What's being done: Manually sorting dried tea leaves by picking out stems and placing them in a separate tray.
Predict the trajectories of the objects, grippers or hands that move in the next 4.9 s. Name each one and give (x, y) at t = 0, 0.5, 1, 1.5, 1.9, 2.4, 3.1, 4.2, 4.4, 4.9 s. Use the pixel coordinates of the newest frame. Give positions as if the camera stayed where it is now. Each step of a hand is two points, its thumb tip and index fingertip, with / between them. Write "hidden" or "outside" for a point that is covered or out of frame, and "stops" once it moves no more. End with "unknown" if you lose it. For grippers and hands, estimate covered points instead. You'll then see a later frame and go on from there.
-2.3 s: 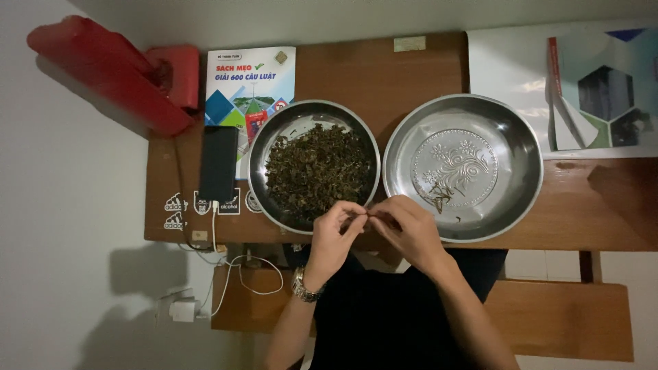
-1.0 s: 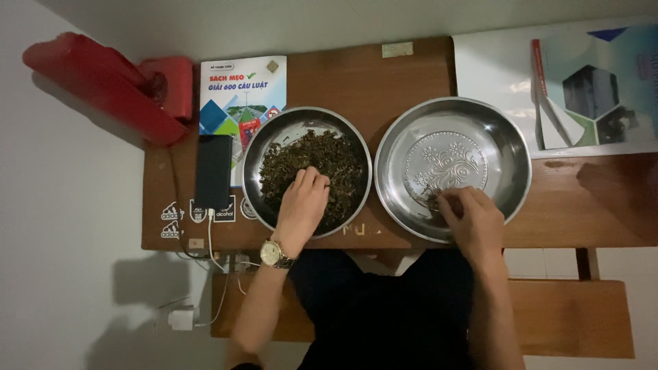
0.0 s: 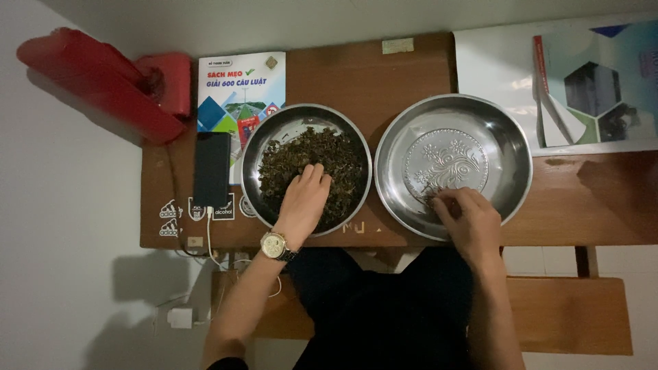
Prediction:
thin dried tea stem: hidden hidden hidden hidden hidden hidden hidden hidden (358, 200) (379, 209)
left hand: (313, 197)/(324, 185) (325, 192)/(324, 194) (356, 215)/(351, 220) (346, 194)/(340, 194) (350, 193)/(345, 188) (346, 192)/(346, 185) (344, 189)/(346, 191) (355, 183)/(353, 189) (354, 186)/(358, 191) (371, 206)/(374, 210)
right hand: (436, 200)/(441, 196) (424, 203)/(426, 199) (365, 215)/(364, 212) (420, 199)/(423, 193) (437, 199)/(443, 192) (433, 202)/(437, 196) (432, 203)/(436, 196) (421, 204)/(423, 201) (398, 213)/(400, 207) (382, 210)/(382, 208)

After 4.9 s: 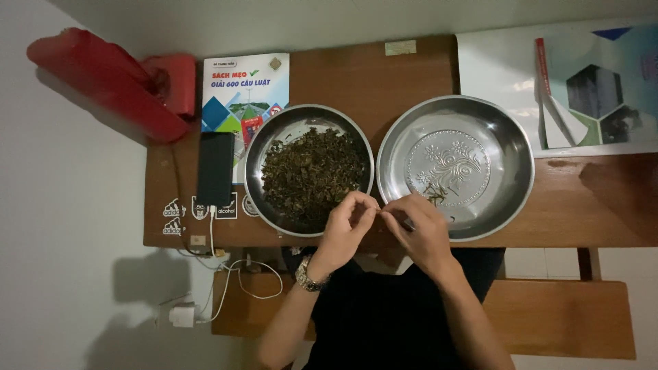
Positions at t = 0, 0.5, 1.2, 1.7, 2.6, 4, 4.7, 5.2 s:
left hand: (371, 207)/(375, 211) (352, 158)/(346, 165) (354, 162)/(345, 173) (356, 161)/(347, 167) (355, 165)/(348, 170) (324, 187)/(328, 188) (314, 187)/(320, 193) (316, 190)/(322, 196)
right hand: (382, 211)/(382, 209) (429, 204)/(433, 198) (434, 205)/(439, 199) (430, 207)/(435, 199) (427, 207)/(432, 200) (331, 187)/(332, 183) (329, 190)/(327, 182) (331, 192)/(328, 189)

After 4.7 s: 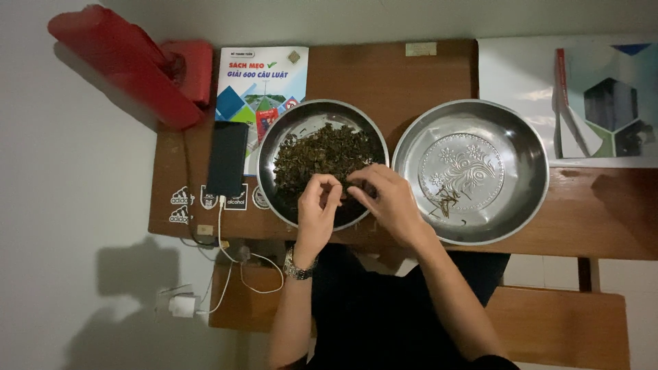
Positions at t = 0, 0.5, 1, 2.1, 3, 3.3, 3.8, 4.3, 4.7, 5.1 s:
thin dried tea stem: (344, 189) (344, 188) (347, 188) (381, 212) hidden hidden hidden hidden hidden hidden
thin dried tea stem: hidden hidden hidden hidden hidden hidden (318, 152) (319, 152) (322, 169) (380, 233)
left hand: (334, 182)/(339, 189) (336, 185)/(341, 192) (332, 187)/(336, 193) (368, 210)/(371, 215) (323, 154)/(313, 149) (316, 164)/(311, 157) (318, 144)/(310, 150) (321, 147)/(308, 155) (320, 176)/(320, 185) (374, 234)/(372, 239)
right hand: (349, 186)/(347, 178) (349, 189)/(347, 186) (350, 186)/(352, 185) (388, 214)/(389, 211) (446, 205)/(452, 202) (446, 206)/(452, 203) (446, 208)/(452, 204) (445, 210)/(449, 203) (421, 210)/(425, 207) (385, 231)/(386, 231)

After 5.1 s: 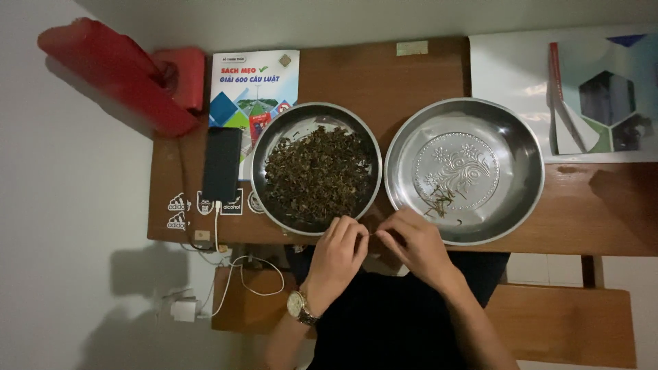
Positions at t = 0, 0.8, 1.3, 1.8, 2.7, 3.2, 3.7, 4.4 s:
thin dried tea stem: hidden hidden hidden hidden hidden (291, 208) (309, 184) (397, 224)
left hand: (366, 235)/(364, 240) (282, 217)/(278, 218) (283, 216)/(280, 219) (286, 219)/(281, 218) (294, 216)/(283, 217) (292, 212)/(289, 211) (307, 184)/(306, 181) (395, 226)/(395, 228)
right hand: (377, 232)/(379, 232) (443, 207)/(452, 206) (445, 208)/(450, 203) (443, 209)/(447, 206) (439, 209)/(444, 205) (436, 208)/(441, 206) (428, 212)/(434, 207) (396, 222)/(397, 219)

